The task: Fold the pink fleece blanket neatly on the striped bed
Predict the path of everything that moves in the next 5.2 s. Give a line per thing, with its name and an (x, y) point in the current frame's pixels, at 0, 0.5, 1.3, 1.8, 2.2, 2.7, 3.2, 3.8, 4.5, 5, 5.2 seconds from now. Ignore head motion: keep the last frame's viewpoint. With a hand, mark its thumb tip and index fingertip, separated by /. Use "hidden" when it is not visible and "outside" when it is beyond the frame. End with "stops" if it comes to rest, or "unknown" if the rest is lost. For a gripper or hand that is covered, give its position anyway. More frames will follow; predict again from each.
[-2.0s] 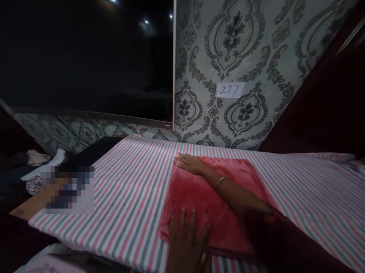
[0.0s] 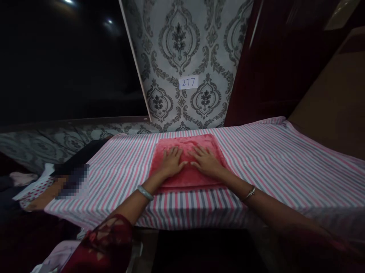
left hand: (185, 161)/(182, 149) (192, 168)/(188, 155) (216, 195)/(219, 174) (215, 194)/(218, 174) (209, 174)/(211, 158) (194, 150)/(197, 144) (191, 143)/(190, 138) (186, 152)/(188, 148) (177, 148)/(177, 142) (177, 166)/(175, 155) (174, 170)/(173, 160)
right hand: (190, 163)/(188, 153) (205, 161)/(205, 152) (198, 152)/(194, 145) (201, 144)/(201, 138) (190, 163)/(183, 157) (188, 174)/(179, 165) (189, 175)/(180, 165) (170, 184)/(160, 176) (174, 187)/(167, 182) unknown

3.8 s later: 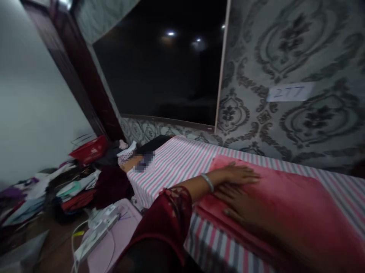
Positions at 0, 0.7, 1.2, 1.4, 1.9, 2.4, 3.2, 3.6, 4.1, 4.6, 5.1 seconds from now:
left hand: (256, 183)/(259, 176) (240, 169)/(240, 161) (237, 195)/(236, 178) (231, 197)/(232, 182) (287, 255)/(293, 229) outside/(350, 266) outside/(345, 259) (275, 268)/(289, 241) (277, 269)/(291, 243) (248, 243)/(254, 218) (246, 245)/(253, 218)
right hand: (222, 212)/(212, 194) (223, 216)/(217, 204) unknown

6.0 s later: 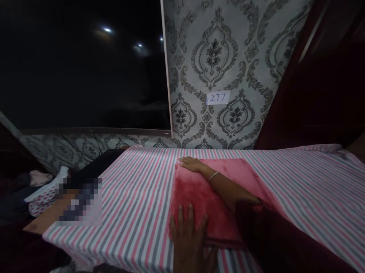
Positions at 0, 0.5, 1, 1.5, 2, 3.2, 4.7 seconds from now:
left hand: (207, 241)/(206, 214) (202, 239)/(202, 216) (198, 183)/(199, 171) (196, 182)/(195, 172) (226, 184)/(225, 173) (197, 179)/(190, 167) (187, 179)/(182, 170)
right hand: (179, 164)/(179, 159) (183, 190)/(176, 179) (184, 221)/(175, 204) (186, 241)/(175, 215) (235, 215)/(225, 196) (238, 186)/(237, 173) (258, 180)/(254, 173)

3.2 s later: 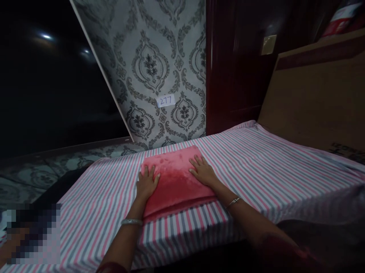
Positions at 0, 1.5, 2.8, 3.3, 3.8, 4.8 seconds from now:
folded pink fleece blanket: (174, 178) (174, 179) (178, 178) (175, 177) (183, 186) (181, 186)
left hand: (159, 174)/(153, 167) (147, 177)/(145, 171) unknown
right hand: (190, 170)/(190, 160) (200, 161)/(202, 156) (215, 165)/(215, 159) (212, 164)/(213, 147) (218, 175)/(221, 165) (231, 196)/(226, 174)

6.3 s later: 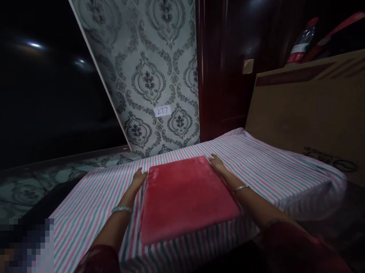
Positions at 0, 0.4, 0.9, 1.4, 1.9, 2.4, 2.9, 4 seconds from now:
folded pink fleece blanket: (184, 194) (184, 196) (184, 196) (182, 194) (181, 192) (183, 170) (184, 180) (195, 195)
left hand: (152, 168)/(149, 166) (175, 172)/(169, 165) (169, 172)/(163, 166) (154, 176)/(150, 178) (156, 172)/(154, 172) (149, 157)/(147, 154) (153, 196)/(152, 184) (180, 213)/(162, 197)

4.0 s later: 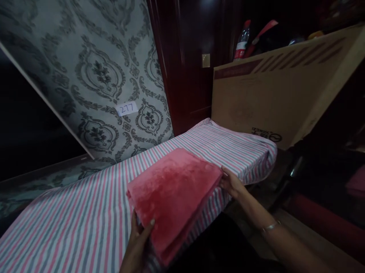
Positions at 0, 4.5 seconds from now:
left hand: (156, 218)/(138, 205) (134, 195)/(135, 198)
right hand: (217, 169)/(215, 171) (187, 182)/(185, 178)

